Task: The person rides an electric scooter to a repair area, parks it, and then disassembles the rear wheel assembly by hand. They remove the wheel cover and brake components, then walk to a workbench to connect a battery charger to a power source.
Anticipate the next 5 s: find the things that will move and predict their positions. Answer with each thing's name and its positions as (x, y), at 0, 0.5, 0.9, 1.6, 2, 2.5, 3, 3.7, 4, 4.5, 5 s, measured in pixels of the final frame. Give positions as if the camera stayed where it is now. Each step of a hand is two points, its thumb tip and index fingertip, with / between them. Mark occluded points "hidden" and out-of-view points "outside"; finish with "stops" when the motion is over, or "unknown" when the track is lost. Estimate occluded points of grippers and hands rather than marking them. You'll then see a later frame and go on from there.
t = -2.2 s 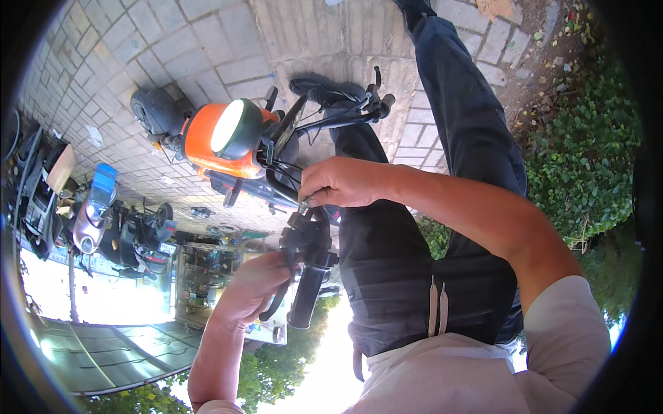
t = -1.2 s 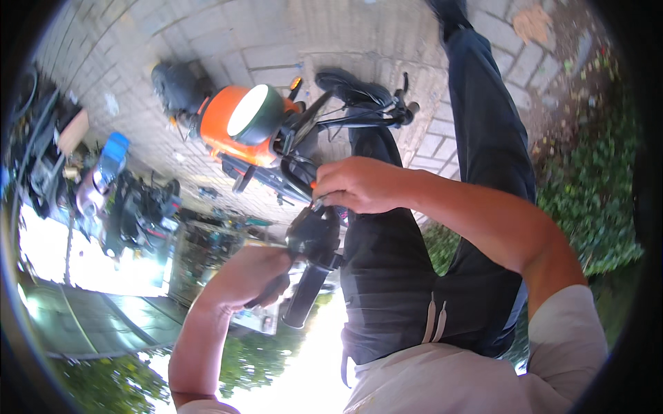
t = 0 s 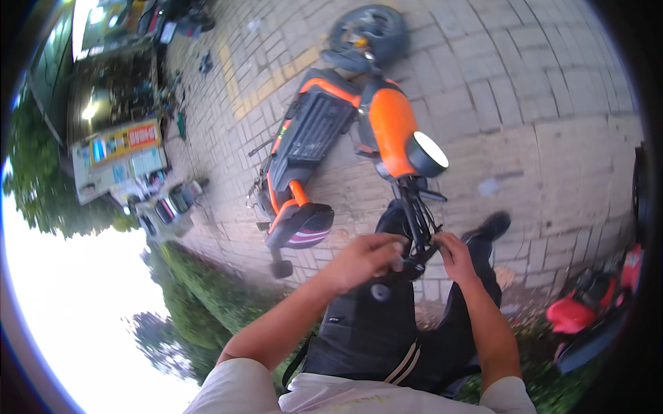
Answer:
orange and black electric scooter: (331, 135) (290, 139) (294, 143) (276, 172) (261, 179) (277, 173) (291, 180) (285, 180) (285, 179) (282, 181) (284, 185)
left hand: (401, 251)/(407, 247) (443, 270)/(449, 260) (410, 253)/(412, 238) (301, 269)/(311, 272) (289, 275)/(297, 277) (273, 244)/(281, 244) (272, 230)/(279, 229) (269, 174)/(271, 172) stops
right hand: (443, 248)/(437, 238) (450, 253)/(451, 235) (489, 243)/(490, 227) (336, 158)/(343, 148) (267, 188)/(270, 181) (269, 172)/(272, 168) (275, 160)/(278, 159) (268, 157)/(272, 156) (271, 156)/(275, 156) (270, 168)/(274, 168) (273, 170)/(276, 167)

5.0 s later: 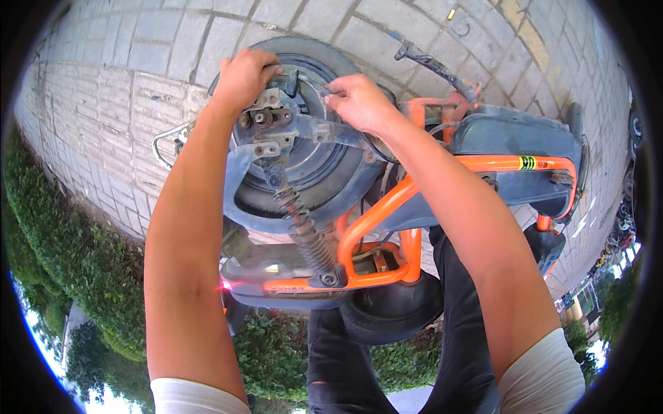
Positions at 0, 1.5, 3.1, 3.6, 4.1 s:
orange and black electric scooter: (383, 202) (390, 197) (423, 142) (411, 132) (474, 197)
right hand: (325, 99)/(326, 91) (337, 92)/(332, 93) (503, 370)/(517, 356) (506, 368)/(514, 359) (507, 372)/(512, 362)

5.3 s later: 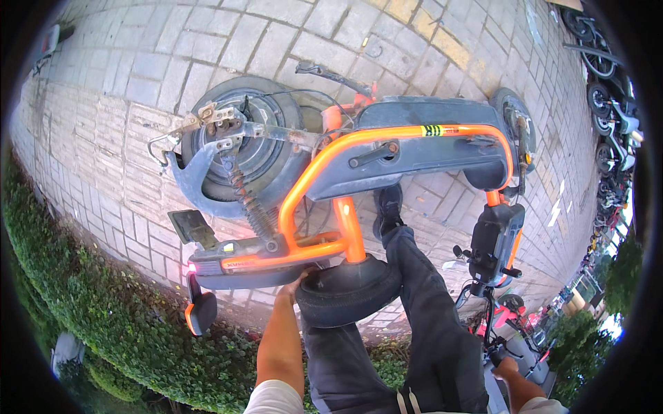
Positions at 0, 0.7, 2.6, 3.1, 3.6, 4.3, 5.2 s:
orange and black electric scooter: (363, 171) (431, 157) (469, 147) (468, 142) (480, 164) (507, 234) (199, 395)
left hand: (307, 272)/(315, 269) (300, 281)/(311, 286) (413, 9)/(403, 12) (452, 29)/(428, 12) (205, 208)/(190, 168) (175, 183)/(168, 166) (126, 347)/(129, 347)
right hand: (495, 374)/(504, 367) (558, 373)/(568, 365) unknown

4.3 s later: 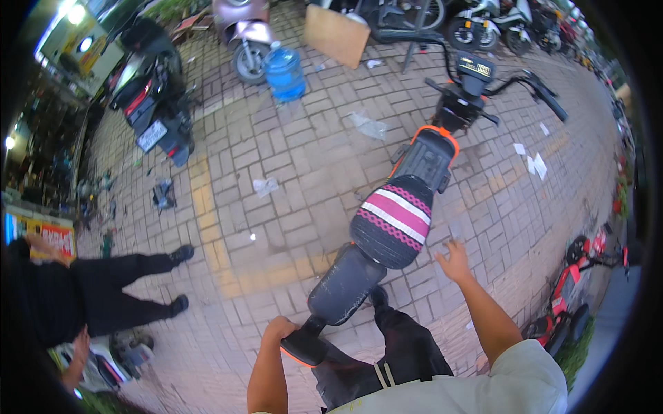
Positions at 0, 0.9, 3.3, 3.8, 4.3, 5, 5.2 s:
orange and black electric scooter: (399, 212) outside hidden hidden hidden hidden hidden
left hand: (298, 329)/(289, 330) outside unknown
right hand: (436, 258)/(445, 246) outside unknown

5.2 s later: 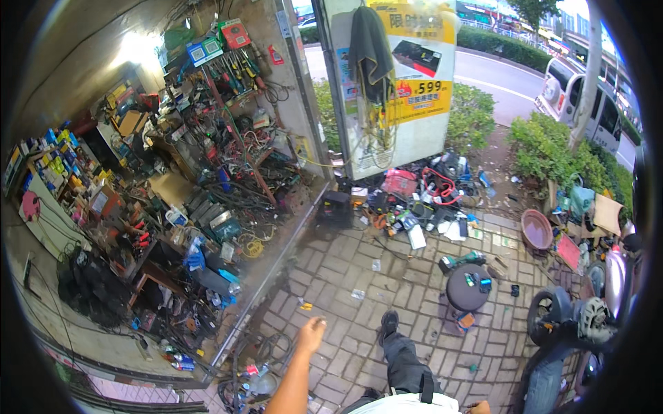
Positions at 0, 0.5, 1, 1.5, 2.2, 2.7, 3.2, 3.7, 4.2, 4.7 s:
teal-handled metal tool with black cord: hidden hidden hidden (301, 185) (304, 181) (309, 177) (311, 171) (311, 171) (323, 171) (370, 182)
left hand: (324, 324)/(322, 320) (282, 333)/(284, 337) (276, 226)/(276, 232) (295, 193)/(293, 197) (301, 184)/(299, 186) (305, 180)/(304, 182) (311, 165)/(311, 160) (308, 152)/(313, 151) (307, 154)/(310, 153) (306, 156)/(308, 156)
right hand: (467, 410)/(468, 407) (420, 227)/(421, 233) (391, 248)/(394, 252) (337, 201)/(338, 207) (329, 174)/(334, 176) (325, 167)/(326, 172) (326, 158)/(328, 160) (328, 173)/(331, 167) (335, 176)/(336, 178) (379, 188)/(380, 193)

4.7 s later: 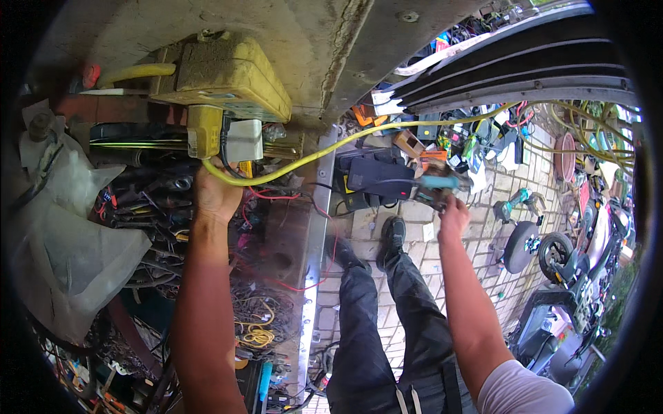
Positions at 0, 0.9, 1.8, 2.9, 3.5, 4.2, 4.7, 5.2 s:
teal-handled metal tool with black cord: (437, 186) (529, 279) (512, 315) (458, 243) (468, 246) stops
thin red wire leads: (280, 207) (280, 207) (280, 207) (280, 207) (283, 211) (229, 200) (231, 219) (260, 242)
left hand: (215, 154)/(221, 151) (334, 202)/(351, 196) (410, 360)/(413, 354) (343, 190)/(340, 189) (406, 285)/(401, 283) (216, 218)/(216, 207) (280, 261)/(271, 245) (344, 254)/(362, 251)
right hand: (451, 194)/(448, 198) (533, 288)/(528, 286) (514, 324)/(510, 322) (460, 254)/(457, 255) (371, 242)/(369, 246) (470, 364)/(469, 356) (466, 359)/(456, 353) (422, 377)/(414, 373)

